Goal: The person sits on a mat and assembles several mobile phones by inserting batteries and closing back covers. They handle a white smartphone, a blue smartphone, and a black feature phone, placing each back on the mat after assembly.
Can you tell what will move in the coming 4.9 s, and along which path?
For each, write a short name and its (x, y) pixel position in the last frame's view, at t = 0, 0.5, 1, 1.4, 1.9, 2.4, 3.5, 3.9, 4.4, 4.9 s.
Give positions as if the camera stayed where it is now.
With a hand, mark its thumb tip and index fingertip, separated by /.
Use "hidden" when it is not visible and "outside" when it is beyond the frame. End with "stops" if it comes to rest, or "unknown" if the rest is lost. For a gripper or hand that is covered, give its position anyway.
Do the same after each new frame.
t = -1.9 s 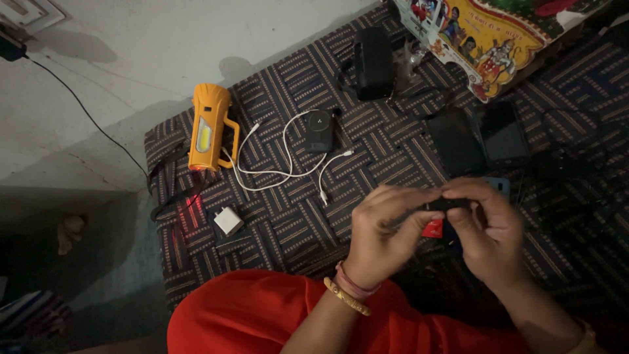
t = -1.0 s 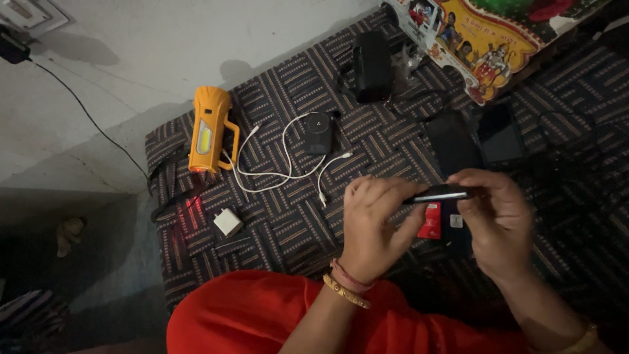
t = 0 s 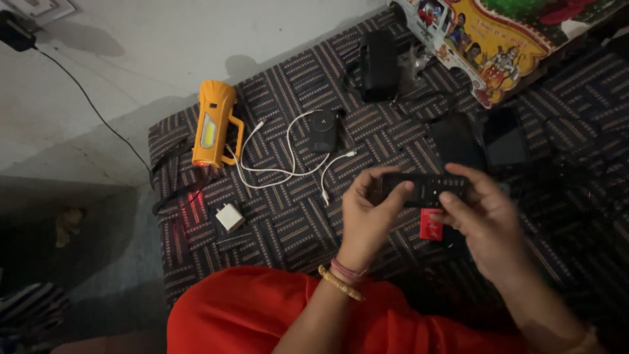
black feature phone: (425, 191) (423, 191) (389, 182) (368, 180) (373, 183) (401, 197) (445, 186) (433, 149) (420, 146) (420, 146)
left hand: (408, 184)/(401, 171) (410, 182)/(403, 171) (376, 168)/(372, 166) (347, 180)/(359, 176) (349, 181)/(363, 179) (374, 186)/(386, 187) (375, 185)/(390, 181) stops
right hand: (448, 195)/(446, 169) (443, 200)/(443, 177) (452, 191)/(443, 183) (523, 169)/(518, 166) (454, 197)/(453, 188) (427, 211)/(423, 221) (460, 197)/(458, 206) (457, 188)/(455, 178) (521, 163)/(518, 153) (465, 208)/(471, 191)

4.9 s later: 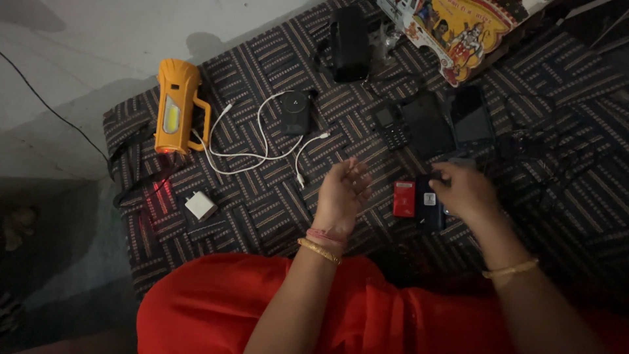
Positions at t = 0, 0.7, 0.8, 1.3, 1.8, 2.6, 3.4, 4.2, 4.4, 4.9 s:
light blue phone: (461, 187) (461, 187) (461, 187) (461, 187) (461, 187) (449, 188) (352, 168) (346, 157) (353, 150) (375, 119)
red phone battery: (404, 198) (404, 198) (404, 198) (404, 198) (404, 198) (404, 198) (404, 198) (408, 198) (416, 186) (434, 153)
dark navy phone back cover: (429, 203) (427, 210) (426, 210) (425, 212) (425, 152) (359, 186) hidden (391, 191) stops
left hand: (346, 161)/(360, 160) (347, 165)/(361, 163) (347, 165)/(362, 163) (348, 165)/(361, 164) (359, 168)/(368, 167) (370, 172)/(378, 171) (357, 159)/(380, 156) (320, 152)/(354, 144) (324, 152)/(359, 146) (342, 143)/(372, 141)
right hand: (432, 183)/(437, 167) (436, 184)/(437, 182) (438, 182)/(437, 181) (435, 188)/(436, 186) (456, 152)/(454, 149) (438, 191)/(467, 153) (398, 185)/(394, 158) (407, 207)/(419, 182) (421, 179)/(425, 172) (445, 150)/(433, 140)

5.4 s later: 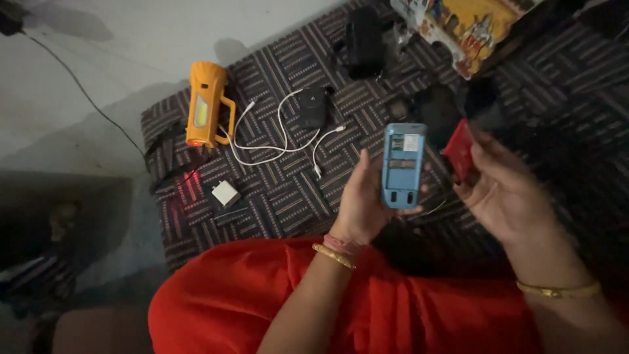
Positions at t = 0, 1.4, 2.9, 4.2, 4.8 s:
light blue phone: (403, 166) (416, 185) (396, 208) (395, 211) (397, 214)
red phone battery: (459, 150) (474, 170) (449, 199) (411, 210) (404, 222)
left hand: (360, 151)/(409, 149) (420, 212)/(409, 179) (367, 175)/(418, 188) (374, 182)/(415, 191) (376, 184)/(416, 197)
right hand: (483, 150)/(468, 135) (494, 168)/(482, 153) (455, 194)/(450, 176) (427, 200)/(425, 185) (418, 213)/(415, 196)

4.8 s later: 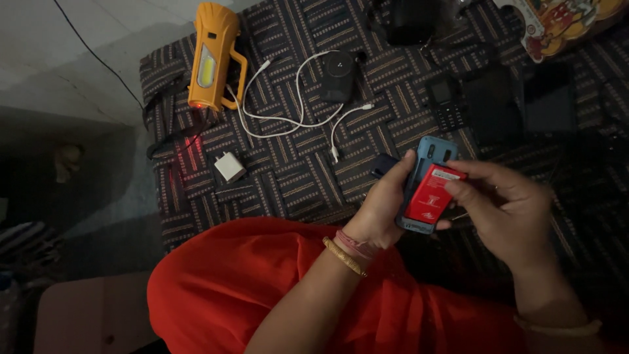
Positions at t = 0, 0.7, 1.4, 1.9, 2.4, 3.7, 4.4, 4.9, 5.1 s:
light blue phone: (427, 185) (425, 184) (425, 182) (431, 183) (436, 187) stops
left hand: (408, 152)/(449, 171) (407, 150)/(447, 170) (404, 150)/(445, 167) (413, 154)/(451, 166) (420, 162)/(453, 169) (424, 167)/(452, 171) (410, 156)/(455, 186) (403, 157)/(455, 181) (420, 168)/(451, 170)
right hand: (452, 184)/(451, 166) (440, 187)/(442, 165) (434, 184)/(438, 159) (466, 171)/(469, 140) (473, 175)/(443, 170) (456, 182)/(441, 197) (463, 179)/(443, 194) (458, 180)/(445, 201) (457, 179)/(443, 197)

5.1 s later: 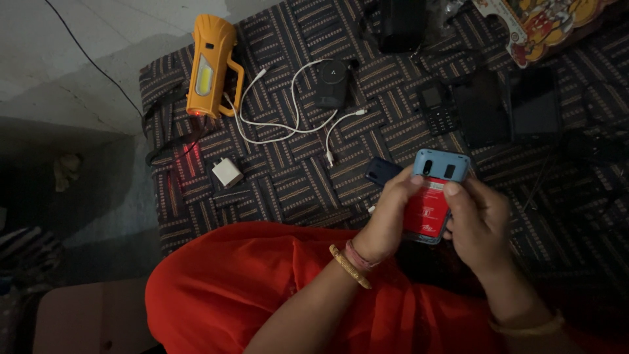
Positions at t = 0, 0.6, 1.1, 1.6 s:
light blue phone: (432, 197) (423, 189) (397, 171) (432, 179)
red phone battery: (429, 206) (423, 197) (398, 179) (432, 184)
left hand: (415, 174)/(445, 176) (403, 165)/(431, 170) (368, 153)/(398, 159) (417, 156)/(435, 136)
right hand: (451, 185)/(438, 202) (453, 176)/(428, 185) (438, 180)/(416, 186) (453, 180)/(430, 178)

